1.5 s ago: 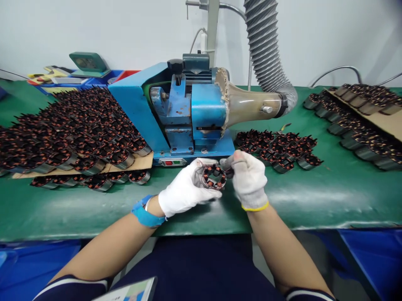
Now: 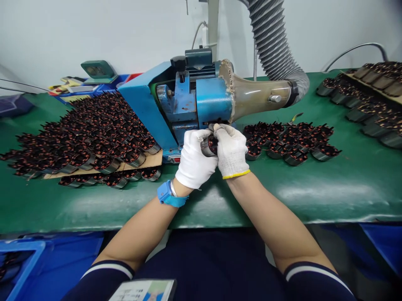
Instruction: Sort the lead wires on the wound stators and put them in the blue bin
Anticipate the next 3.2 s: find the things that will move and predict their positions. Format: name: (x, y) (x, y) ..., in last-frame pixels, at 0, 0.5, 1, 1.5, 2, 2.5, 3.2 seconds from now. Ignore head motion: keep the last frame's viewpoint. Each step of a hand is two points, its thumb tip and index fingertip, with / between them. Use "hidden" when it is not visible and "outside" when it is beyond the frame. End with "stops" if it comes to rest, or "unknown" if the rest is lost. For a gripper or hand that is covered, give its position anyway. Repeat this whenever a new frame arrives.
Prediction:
copper-wound stator with lead wires: (210, 145) (216, 172) (219, 174) (221, 179) (220, 181) (224, 190) (218, 177)
left hand: (212, 152)/(209, 135) (229, 185)/(223, 154) (229, 190)/(230, 163) (220, 187)/(228, 163) (220, 192)/(231, 170) (219, 199)/(233, 184) (227, 190)/(223, 165)
right hand: (214, 126)/(210, 128) (235, 192)/(241, 157) (237, 185)/(228, 155) (228, 184)/(219, 156) (230, 197)/(226, 183) (234, 198)/(225, 187) (253, 167)/(250, 160)

